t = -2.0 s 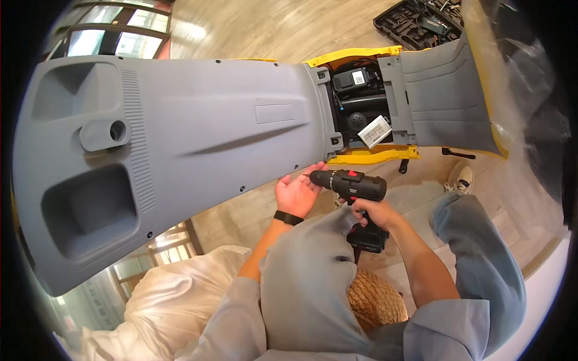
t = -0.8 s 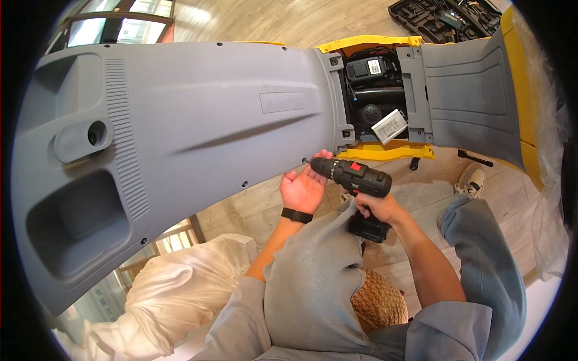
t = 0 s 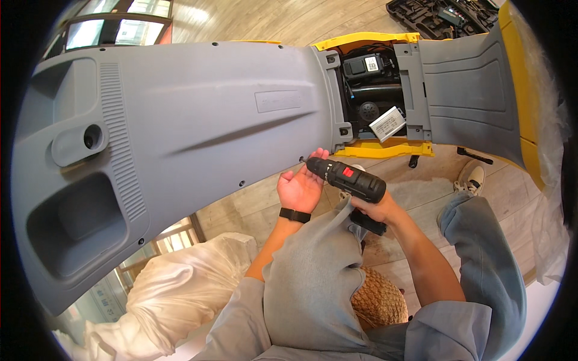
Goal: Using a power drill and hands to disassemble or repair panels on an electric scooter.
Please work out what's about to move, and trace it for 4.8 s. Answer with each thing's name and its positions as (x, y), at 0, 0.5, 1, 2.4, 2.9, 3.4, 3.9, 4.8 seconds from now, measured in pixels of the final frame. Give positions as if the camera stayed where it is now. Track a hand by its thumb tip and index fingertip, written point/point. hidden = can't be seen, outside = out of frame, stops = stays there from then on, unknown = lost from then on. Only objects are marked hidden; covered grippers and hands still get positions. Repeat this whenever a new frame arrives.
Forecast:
right hand: (350, 203)/(349, 190) (355, 200)/(352, 185) (362, 190)/(359, 176) (355, 201)/(352, 187) (358, 198)/(349, 189) (355, 202)/(354, 191) (358, 198)/(360, 187) (355, 200)/(356, 192)

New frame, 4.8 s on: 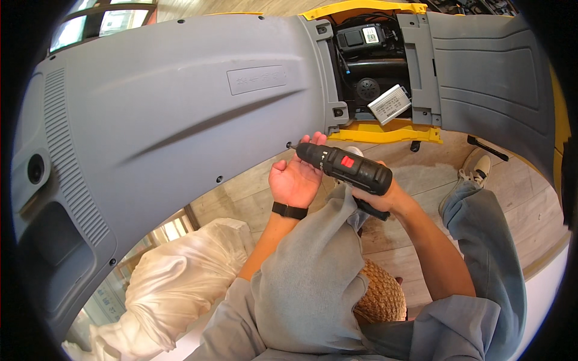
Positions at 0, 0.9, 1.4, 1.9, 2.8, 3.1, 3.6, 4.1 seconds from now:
black and red cordless drill: (350, 168) (370, 168) (315, 190) (298, 193) stops
left hand: (281, 161)/(307, 134) (288, 148)/(294, 146) (229, 185)/(235, 190) (219, 188)/(233, 187) unknown
right hand: (352, 191)/(353, 182) (369, 194)/(364, 182) (327, 217)/(329, 204) (310, 218)/(305, 199) stops

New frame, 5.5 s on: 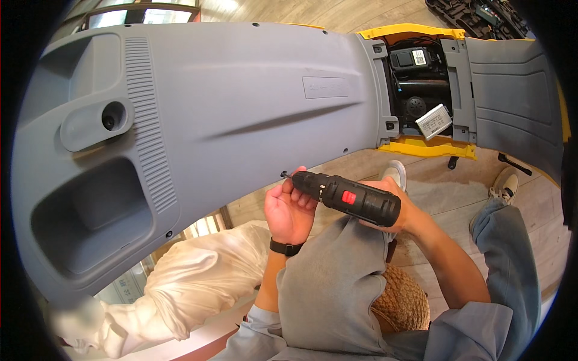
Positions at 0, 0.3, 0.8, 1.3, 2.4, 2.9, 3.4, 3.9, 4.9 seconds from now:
right hand: (358, 218)/(353, 199) (357, 218)/(353, 199) (360, 211)/(353, 194) (361, 212)/(356, 195) (367, 199)/(363, 185) (371, 208)/(363, 191) (362, 211)/(354, 193) stops

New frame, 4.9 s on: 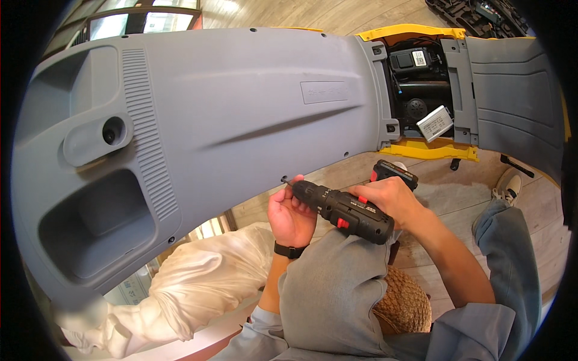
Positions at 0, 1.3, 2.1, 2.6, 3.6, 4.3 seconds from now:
black and red cordless drill: (351, 212) (350, 203) (354, 197) (349, 201) (349, 207) (352, 215)
right hand: (363, 214)/(354, 195) (370, 205)/(362, 188) (370, 176)/(358, 169) (365, 209)/(357, 193) (358, 224)/(351, 204) (360, 229)/(354, 210)

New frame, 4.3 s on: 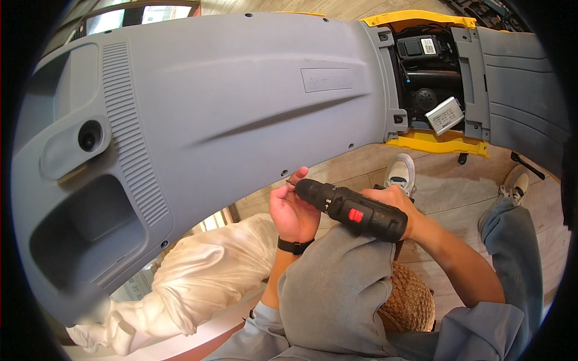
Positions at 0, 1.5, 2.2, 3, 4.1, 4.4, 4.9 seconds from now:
black and red cordless drill: (357, 211) (272, 302) (270, 274) (273, 270) (253, 282) (250, 280) (255, 274)
left hand: (284, 185)/(303, 171) (180, 219)/(205, 224) (181, 248)/(203, 223) (179, 243)/(193, 215) (182, 244)/(192, 219) (180, 250)/(192, 216) (187, 256)/(194, 215)
right hand: (365, 227)/(359, 206) (280, 345)/(281, 308) (276, 318)/(276, 292) (275, 317)/(271, 289) (283, 308)/(273, 282) (283, 304)/(276, 276) (288, 301)/(278, 273)

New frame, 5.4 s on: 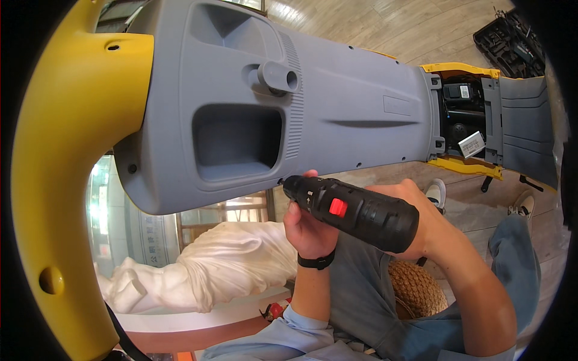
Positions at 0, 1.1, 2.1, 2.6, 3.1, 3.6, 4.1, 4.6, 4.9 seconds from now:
black and red cordless drill: (354, 212) (355, 209) (355, 214) (423, 175) (489, 156) (505, 183) (498, 187) (494, 180) (493, 181)
left hand: (287, 202)/(307, 172) (289, 203)/(308, 171) (291, 204)/(311, 175) (316, 203)/(318, 189) (357, 180)/(364, 183) (424, 156)/(424, 163) (436, 157)/(433, 157) (434, 161)/(431, 162) (414, 165)/(407, 160)
right hand: (372, 235)/(368, 214) (366, 235)/(366, 215) (364, 243)/(361, 220) (420, 219)/(418, 189) (480, 197)/(481, 174) (496, 221)/(507, 199) (486, 227)/(505, 198) (482, 220)/(502, 193) (480, 218)/(498, 193)

